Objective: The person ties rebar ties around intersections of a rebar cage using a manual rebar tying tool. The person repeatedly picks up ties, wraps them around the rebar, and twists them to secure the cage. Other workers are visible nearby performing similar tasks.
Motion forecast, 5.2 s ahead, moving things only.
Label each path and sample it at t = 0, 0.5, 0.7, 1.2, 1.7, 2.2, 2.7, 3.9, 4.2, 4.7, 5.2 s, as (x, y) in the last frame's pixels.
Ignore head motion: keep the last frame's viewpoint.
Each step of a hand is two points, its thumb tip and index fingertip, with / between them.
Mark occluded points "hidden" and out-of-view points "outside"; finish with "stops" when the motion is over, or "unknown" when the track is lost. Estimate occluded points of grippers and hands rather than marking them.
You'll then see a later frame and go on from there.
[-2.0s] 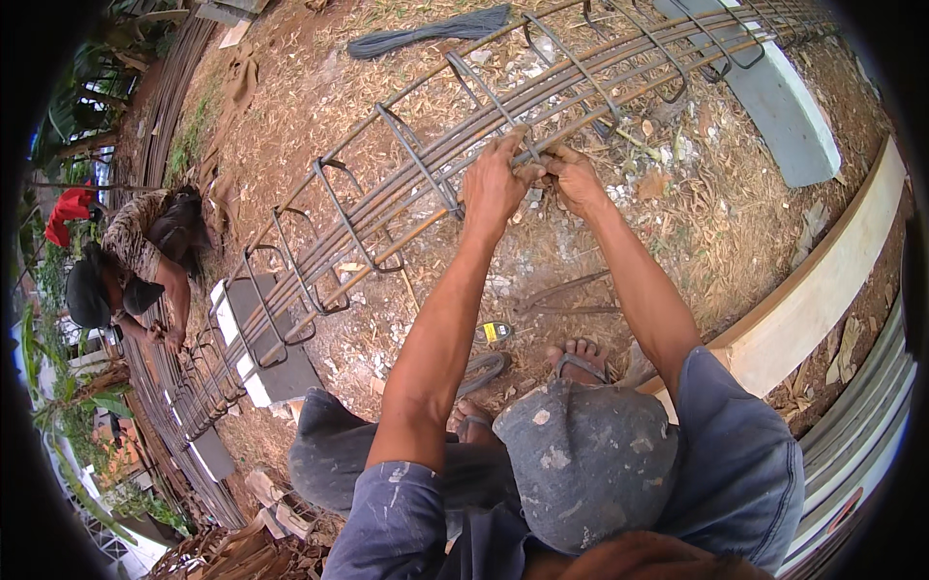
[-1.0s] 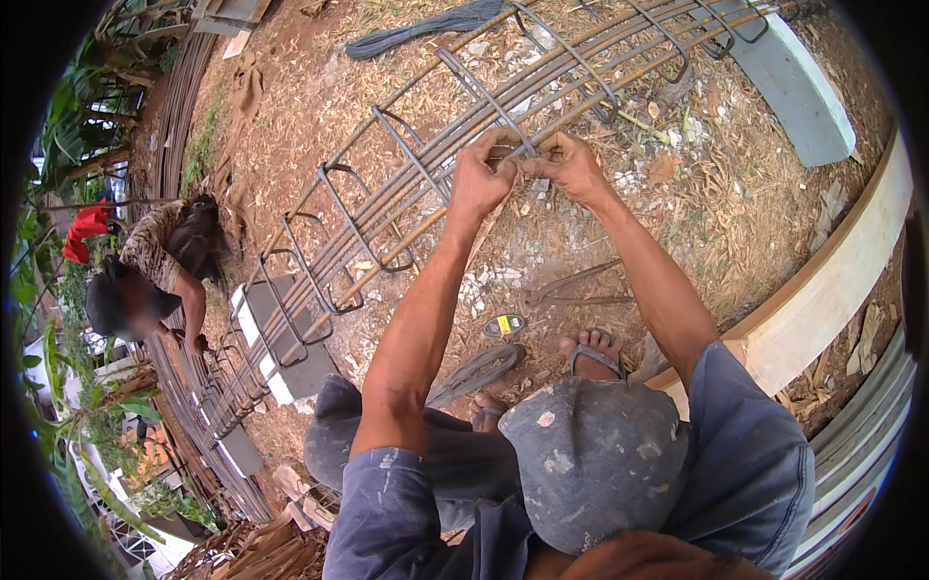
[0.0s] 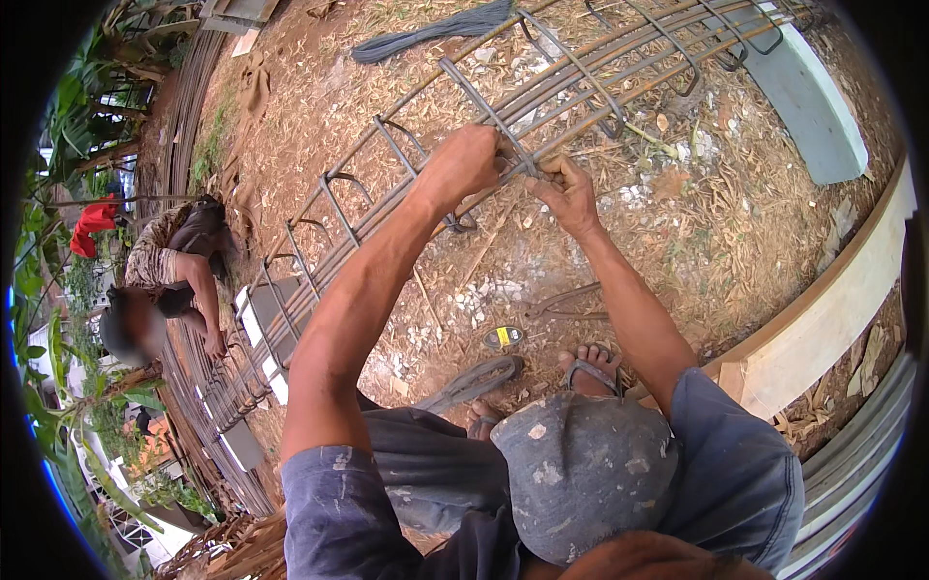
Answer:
rusty steel tying pincers: (566, 302) (566, 302) (566, 302) (566, 302) (566, 302) (565, 300) (627, 309) (565, 142) (585, 201) (569, 232) (569, 228)
thin strand of tie wire: (520, 168) (527, 162) (534, 159) (557, 181) (559, 148) hidden hidden hidden hidden hidden hidden
left hand: (501, 163)/(495, 161) (508, 165)/(510, 156) (513, 168)/(518, 159) (538, 168)/(535, 155) (542, 152)/(539, 141) (542, 172)/(511, 152) (559, 170)/(534, 153) (556, 162)/(551, 153) (563, 163)/(548, 145) (543, 164)/(544, 150) (555, 160)/(544, 143)
right hand: (529, 175)/(539, 179) (529, 162)/(542, 181) (537, 157)/(548, 181) (567, 198)/(566, 195) (572, 165)/(585, 168) (597, 306)/(572, 276) (639, 311)/(636, 307) (638, 112)/(632, 103) (616, 190)/(637, 198) (586, 224)/(600, 246) (582, 231)/(596, 241)

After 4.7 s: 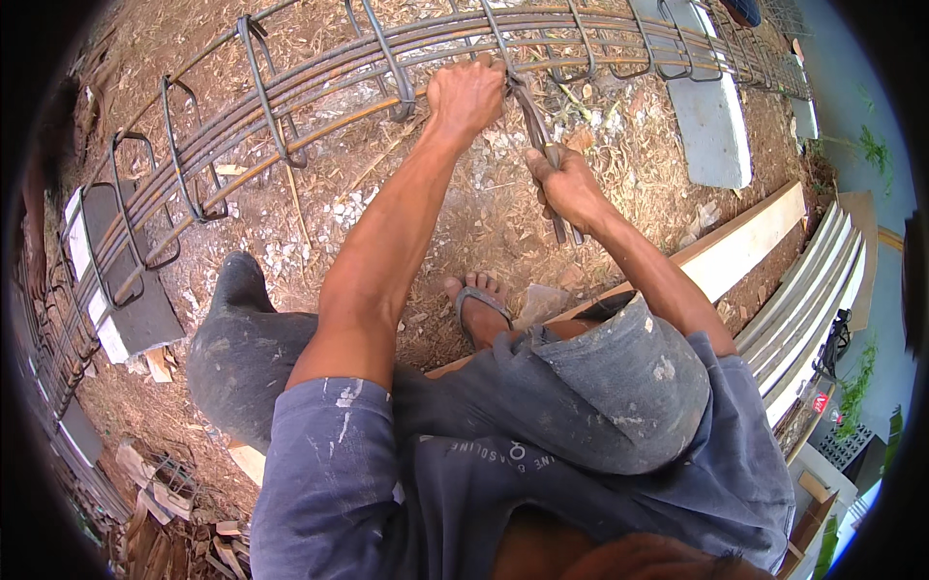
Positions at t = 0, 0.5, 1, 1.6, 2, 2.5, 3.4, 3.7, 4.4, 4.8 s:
rusty steel tying pincers: (541, 146) (535, 145) (606, 150) (554, 158) (611, 135) (606, 133) (597, 163) (606, 208) (646, 235) (684, 203)
left hand: (486, 86)/(489, 74) (497, 86)/(489, 69) (587, 135)/(588, 124) (556, 152)/(583, 139) (605, 138)/(609, 125) (610, 142)/(613, 124) (580, 144)/(599, 129) (554, 181)/(573, 177) (525, 208)/(531, 203) (568, 227)/(571, 222)
right hand: (529, 149)/(533, 174) (518, 155)/(521, 170) (589, 152)/(605, 153) (555, 191)/(554, 194) (587, 178)/(622, 135) (603, 158)/(611, 171) (572, 183)/(565, 188) (565, 217)/(587, 210) (574, 286)/(551, 241) (581, 251)/(579, 224)

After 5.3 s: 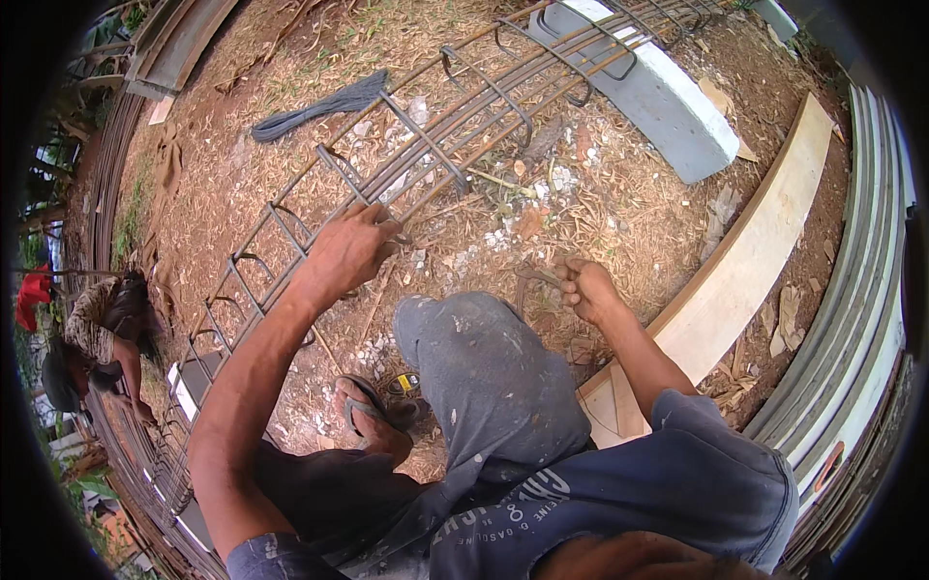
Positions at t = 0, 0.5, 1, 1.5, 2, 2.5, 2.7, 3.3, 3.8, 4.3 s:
thin strand of tie wire: (566, 270) (677, 140) (617, 87) hidden hidden hidden hidden (690, 110) (647, 104) (606, 140)
left hand: (395, 252)/(397, 231) (481, 163)/(482, 142) (499, 164)/(496, 145) (496, 172)/(492, 153) (502, 159)/(492, 151) (509, 157)/(496, 150) (509, 153)/(495, 145) (517, 161)/(493, 140) (527, 152)/(502, 144) (524, 147)/(498, 136)
right hand: (570, 262)/(554, 259) (661, 138)/(665, 157) (629, 79)/(612, 91) (623, 70)/(605, 75) (623, 71)/(606, 73) (619, 71)/(603, 71) (620, 69)/(603, 71) (715, 59)/(701, 60) (654, 106)/(647, 114) (624, 143)/(611, 149)

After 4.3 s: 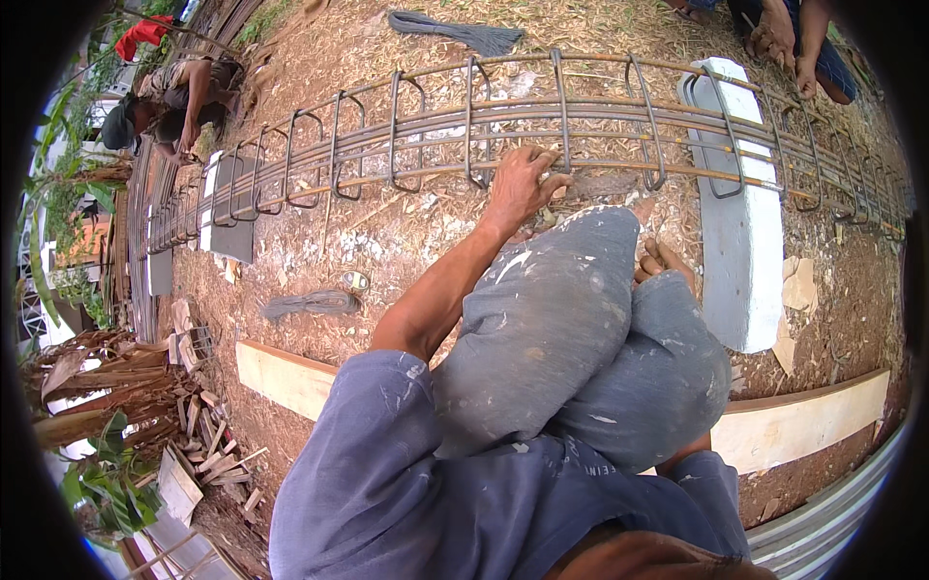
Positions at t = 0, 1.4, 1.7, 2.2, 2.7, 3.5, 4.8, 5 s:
thin strand of tie wire: (647, 232) (529, 222) (515, 193) (504, 184) (499, 181) (492, 177) (475, 176) (479, 177)
left hand: (561, 179)/(547, 154) (491, 191)/(477, 173) (498, 193)/(488, 172) (491, 191)/(496, 160) (491, 188)/(489, 142) (488, 186)/(493, 158) (461, 170)/(464, 168) (466, 163)/(465, 161)
right hand: (661, 248)/(645, 243) (538, 221)/(532, 217) (528, 187)/(525, 185) (510, 179)/(507, 175) (509, 175)/(509, 169) (503, 184)/(502, 179) (484, 189)/(492, 184) (492, 198)/(495, 180)

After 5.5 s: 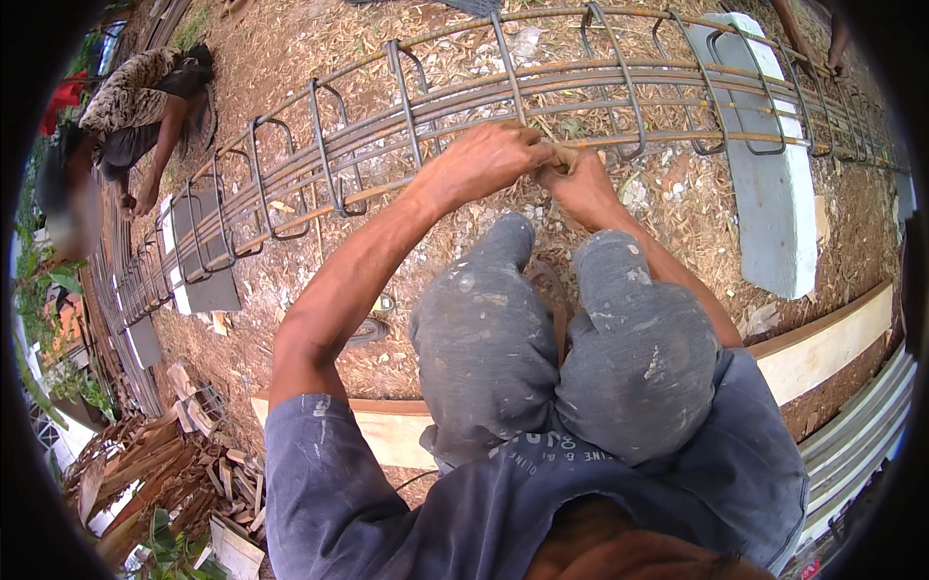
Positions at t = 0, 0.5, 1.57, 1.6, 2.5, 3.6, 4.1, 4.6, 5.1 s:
rusty steel tying pincers: (552, 287) hidden (541, 279) (541, 280) (164, 292) (540, 153) (533, 170) (533, 166) (535, 217)
thin strand of tie wire: (552, 157) (534, 134) (729, 240) (729, 240) hidden hidden hidden hidden hidden
left hand: (519, 158)/(533, 148) (536, 158)/(535, 118) (518, 174)/(507, 129) (519, 177)/(508, 132) (547, 165)/(532, 142) (560, 159)/(545, 140) (539, 141)/(544, 142) (551, 142)/(545, 145) (547, 156)/(538, 139)
right hand: (535, 168)/(535, 171) (546, 127)/(544, 120) (536, 275)/(540, 271) (537, 276)/(541, 269) (384, 64)/(498, 33) (644, 127)/(626, 94) (646, 128)/(612, 113) (631, 135)/(643, 119) (578, 219)/(595, 227)

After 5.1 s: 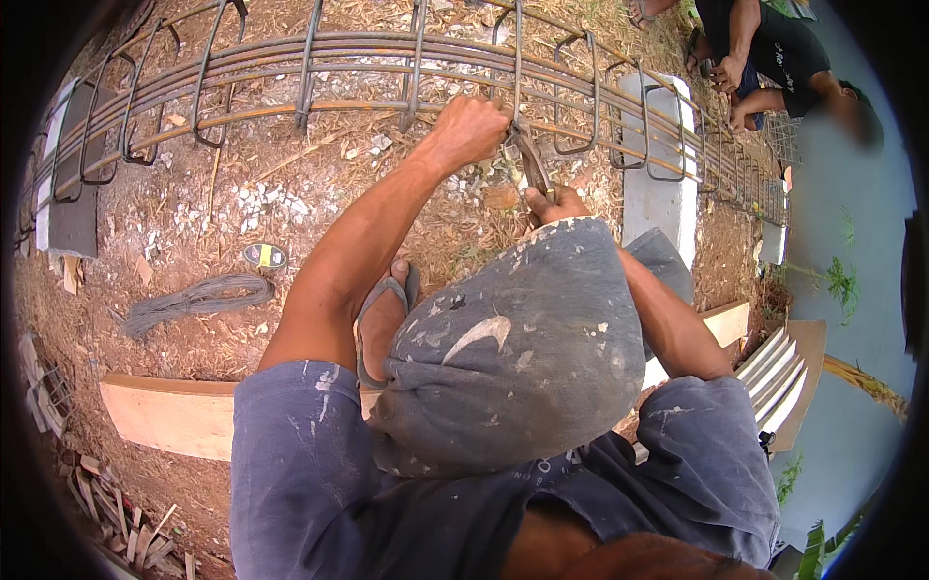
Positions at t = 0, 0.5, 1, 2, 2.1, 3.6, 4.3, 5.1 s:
rusty steel tying pincers: (534, 167) (599, 148) (610, 156) (576, 204) (575, 204) (676, 272) (611, 241) (626, 252)
thin strand of tie wire: hidden hidden hidden hidden hidden (589, 224) (553, 178) (558, 167)
left hand: (494, 134)/(490, 117) (588, 154)/(595, 145) (617, 156)/(611, 137) (534, 214)/(548, 194) (536, 211)/(559, 193) (639, 229)/(628, 219) (562, 153)/(550, 138) (564, 139)/(570, 108)
right hand: (525, 190)/(528, 204) (610, 191)/(635, 158) (623, 203)/(642, 120) (556, 233)/(558, 231) (548, 231)/(563, 219) (570, 223)/(572, 203) (577, 205)/(562, 188) (573, 187)/(570, 167)

